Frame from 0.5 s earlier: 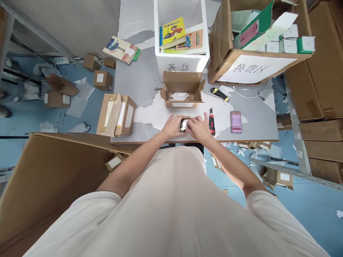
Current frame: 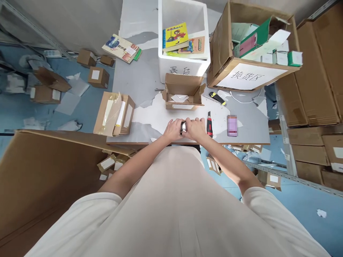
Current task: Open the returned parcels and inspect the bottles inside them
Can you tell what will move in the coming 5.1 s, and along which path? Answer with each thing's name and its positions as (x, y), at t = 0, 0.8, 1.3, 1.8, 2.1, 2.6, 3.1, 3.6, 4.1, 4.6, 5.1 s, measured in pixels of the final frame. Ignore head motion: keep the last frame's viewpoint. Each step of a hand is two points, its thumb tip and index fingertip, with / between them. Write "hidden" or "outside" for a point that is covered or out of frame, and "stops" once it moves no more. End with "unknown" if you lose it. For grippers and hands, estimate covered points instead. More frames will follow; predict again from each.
cream bottle: (184, 128) (199, 93) (198, 99) (198, 95) (197, 98) (196, 98) (200, 102) (201, 103) (206, 118) (204, 117) (186, 127)
green and white bottle box: (184, 128) (192, 128) (192, 128) (192, 128) (192, 128) (192, 128) (192, 128) (192, 128) (183, 125) stops
left hand: (184, 134)/(185, 122) (192, 127)/(181, 108) (189, 129)/(193, 123) (190, 127)/(179, 112) (175, 122)/(186, 119) (188, 128)/(180, 114) (176, 125)/(186, 122) (180, 125)/(183, 117) (188, 136)/(185, 123) (187, 137)/(180, 124) (188, 137)/(180, 125)
right hand: (185, 132)/(189, 125) (229, 62)/(223, 62) (221, 69)/(211, 68) (223, 69)/(216, 64) (224, 72)/(212, 65) (217, 75)/(214, 71) (228, 76)/(217, 71) (222, 87)/(223, 80) (222, 113)/(228, 108) (219, 114)/(226, 109) (185, 131)/(187, 127)

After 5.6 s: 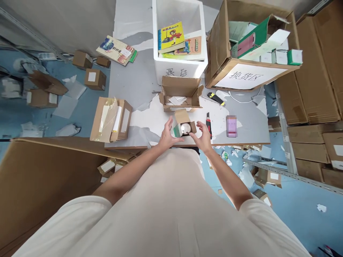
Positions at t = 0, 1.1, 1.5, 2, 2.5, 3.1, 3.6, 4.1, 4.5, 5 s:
green and white bottle box: (183, 127) (182, 129) (182, 129) (189, 130) outside (307, 30) (288, 48) stops
open cardboard shipping box: (181, 94) (181, 94) (181, 94) (177, 94) (176, 95) (180, 106) (179, 106) (177, 108) (177, 111) (201, 130)
left hand: (184, 142)/(173, 121) (183, 137)/(178, 127) (182, 130)/(183, 121) (201, 105)/(203, 98) (204, 102)/(203, 97) (207, 109)/(206, 104) (205, 112)/(206, 105) (184, 121)/(192, 107) (166, 129)/(159, 113) (187, 141)/(183, 131)
right hand: (189, 134)/(193, 124) (185, 133)/(184, 130) (183, 137)/(181, 130) (191, 139)/(188, 133) outside (308, 26)/(325, 19) (284, 52)/(292, 47) (217, 112)/(220, 99) (188, 126)/(192, 116) (209, 149)/(216, 141)

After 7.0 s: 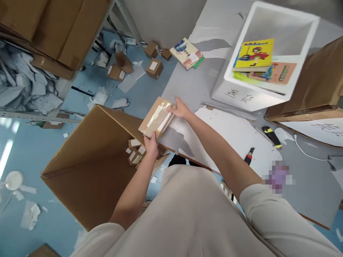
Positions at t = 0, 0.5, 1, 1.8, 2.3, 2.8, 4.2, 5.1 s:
taped cardboard parcel: (158, 119) (181, 123) (228, 154) (229, 153) (221, 149) (219, 149) (222, 149) (218, 144)
left hand: (153, 130)/(149, 129) (169, 130)/(164, 124) (215, 150)/(210, 138) (214, 157)/(211, 140) (210, 136)/(205, 137) unknown
right hand: (166, 109)/(172, 97) (197, 126)/(202, 121) (241, 168)/(243, 164) (240, 171)/(246, 158) (241, 147)/(234, 148) (227, 171)/(231, 158) (231, 164)/(234, 155) (229, 166)/(235, 154)

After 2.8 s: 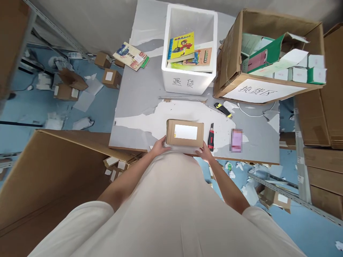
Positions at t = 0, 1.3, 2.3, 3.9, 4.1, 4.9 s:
taped cardboard parcel: (185, 134) (185, 132) (183, 130) (183, 130) (183, 129) (181, 128)
red and black utility knife: (211, 137) (211, 137) (211, 137) hidden (194, 127) (180, 126)
right hand: (196, 150)/(197, 138) (197, 143)/(198, 134) (196, 145)/(200, 134) unknown

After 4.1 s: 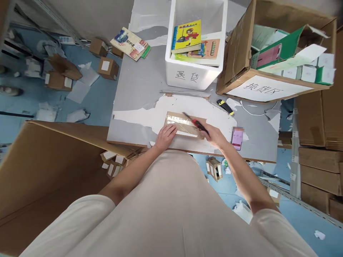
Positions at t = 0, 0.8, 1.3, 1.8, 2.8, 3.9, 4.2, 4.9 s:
red and black utility knife: (197, 124) (182, 122) (181, 121) (184, 124) (204, 127) (218, 139) (217, 140) (216, 136)
left hand: (175, 135)/(178, 130) (176, 134)/(179, 129) (177, 134)/(179, 130) (177, 133)/(179, 130) (178, 133)/(178, 130) (188, 140)/(189, 116) (188, 140)/(189, 116) (188, 137)/(190, 116)
right hand: (203, 131)/(201, 120) (195, 130)/(181, 121) (190, 127)/(177, 120) (192, 126)/(179, 121) (215, 132)/(199, 125) (218, 145)/(217, 135) (217, 146)/(216, 136) (217, 143)/(216, 132)

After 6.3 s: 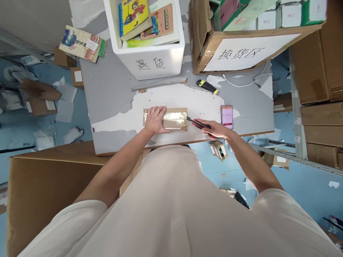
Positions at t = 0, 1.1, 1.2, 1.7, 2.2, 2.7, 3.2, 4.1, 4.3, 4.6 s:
taped cardboard parcel: (166, 119) (167, 118) (167, 119) (167, 119) (167, 116) (166, 116) (166, 116) (167, 110) (161, 108) (161, 109)
red and black utility knife: (199, 124) (199, 126) (200, 127) (201, 133) (199, 127) (201, 117) (197, 121) (182, 114) (179, 103) (186, 110)
left hand: (170, 130)/(167, 107) (171, 130)/(169, 108) (171, 130)/(169, 107) (171, 130)/(169, 107) (173, 127)/(166, 105) (173, 126)/(166, 105) (173, 126)/(166, 105) (155, 114)/(155, 113) (155, 122)/(155, 121) (150, 112)/(143, 101)
right hand: (203, 132)/(197, 120) (201, 133)/(195, 121) (201, 133)/(196, 121) (203, 139)/(200, 127) (203, 135)/(200, 122) (205, 124)/(198, 117) (202, 127)/(195, 120) (179, 115)/(179, 113) (176, 105)/(177, 104) (182, 114)/(184, 113)

